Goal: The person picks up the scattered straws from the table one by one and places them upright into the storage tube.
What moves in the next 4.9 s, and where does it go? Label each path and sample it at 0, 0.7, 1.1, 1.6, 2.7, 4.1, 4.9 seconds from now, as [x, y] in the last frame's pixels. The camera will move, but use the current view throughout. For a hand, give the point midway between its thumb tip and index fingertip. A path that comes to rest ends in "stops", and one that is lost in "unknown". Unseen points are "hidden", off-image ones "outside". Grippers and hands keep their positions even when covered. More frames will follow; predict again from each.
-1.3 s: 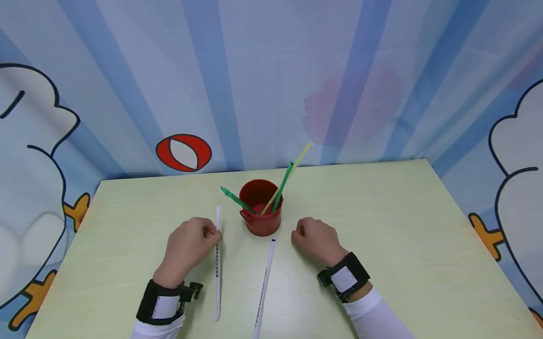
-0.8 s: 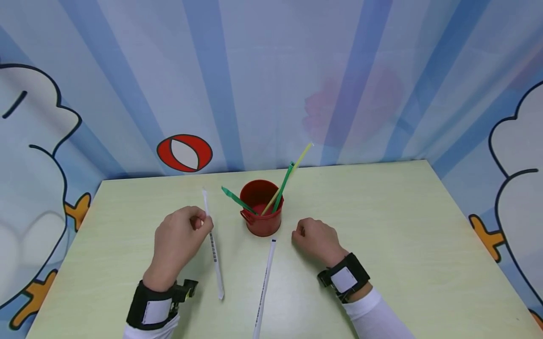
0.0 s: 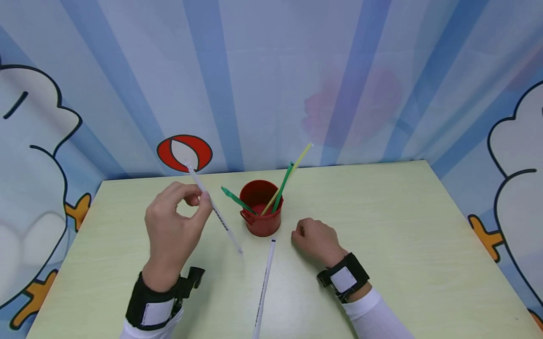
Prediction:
white paper-wrapped straw: [216, 209] [225, 188] [238, 191] [243, 196] [246, 206] [278, 207] [278, 207]
left hand: [209, 192] [220, 180] [235, 186] [244, 190] [246, 206] [237, 246] [237, 248]
right hand: [295, 233] [295, 232] [295, 232] [294, 232] [293, 233] [293, 233] [286, 239]

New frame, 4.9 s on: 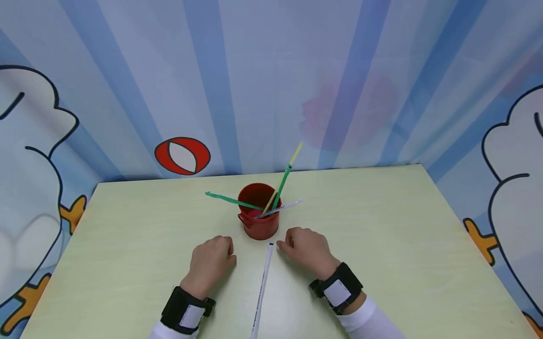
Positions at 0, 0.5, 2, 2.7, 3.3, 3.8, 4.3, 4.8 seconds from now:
white paper-wrapped straw: [261, 294] [261, 294] [272, 292] [276, 273] [277, 234] [276, 189] [272, 168] [261, 178]
right hand: [284, 242] [269, 265] [269, 266] [272, 247] [277, 214] [278, 182] [277, 163] [265, 173]

